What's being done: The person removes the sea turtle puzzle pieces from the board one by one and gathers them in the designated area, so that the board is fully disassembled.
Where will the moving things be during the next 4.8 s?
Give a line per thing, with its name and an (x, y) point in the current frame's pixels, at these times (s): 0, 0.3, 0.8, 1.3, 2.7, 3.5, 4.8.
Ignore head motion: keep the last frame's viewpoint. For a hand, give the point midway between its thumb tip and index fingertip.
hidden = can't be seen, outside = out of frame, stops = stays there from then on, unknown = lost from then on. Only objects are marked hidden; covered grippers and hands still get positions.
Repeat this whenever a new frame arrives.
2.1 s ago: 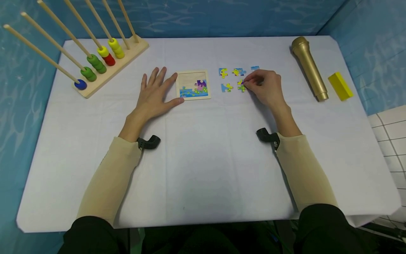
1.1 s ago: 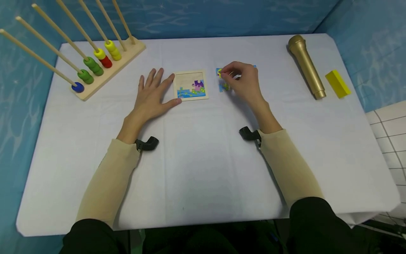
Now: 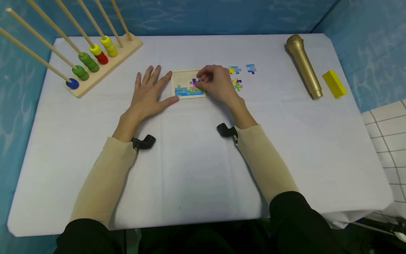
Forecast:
purple puzzle piece: (195, 82) (196, 83) (197, 81) (196, 81) (232, 75) (255, 81) (255, 83)
right hand: (203, 81) (203, 81) (205, 81) (205, 80) (242, 71) (266, 76) (267, 73)

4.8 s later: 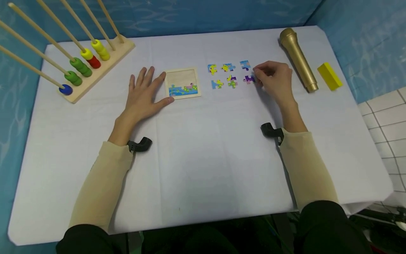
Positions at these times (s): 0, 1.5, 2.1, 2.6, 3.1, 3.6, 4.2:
right hand: (261, 69) (184, 83) (182, 89) stops

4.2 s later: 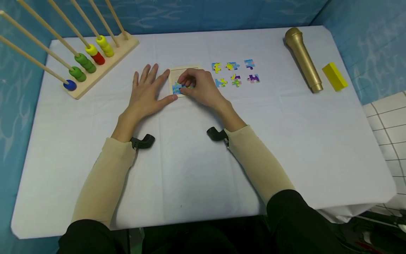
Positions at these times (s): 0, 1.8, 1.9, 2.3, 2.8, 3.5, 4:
blue corner puzzle piece: (177, 88) (223, 100) stops
right hand: (186, 87) (233, 95) (234, 95) (235, 90) (216, 76) (197, 80) (195, 86)

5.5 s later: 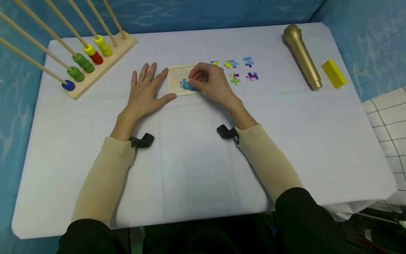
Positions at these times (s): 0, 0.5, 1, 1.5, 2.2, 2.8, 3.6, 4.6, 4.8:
blue and green edge puzzle piece: (187, 84) (211, 86) (235, 93) (240, 97) stops
right hand: (196, 80) (220, 81) (244, 88) (249, 91) (253, 82) (216, 75) (204, 83) stops

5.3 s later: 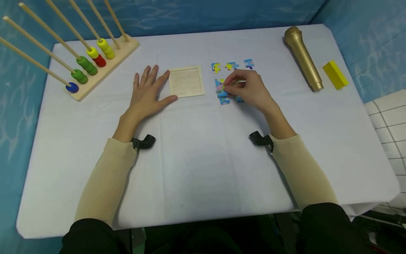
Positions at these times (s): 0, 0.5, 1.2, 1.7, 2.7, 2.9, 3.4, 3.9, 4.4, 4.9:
pink, green and blue corner puzzle piece: (221, 91) (254, 94) (261, 95) stops
right hand: (230, 87) (264, 89) (275, 88) (277, 86) (279, 83) stops

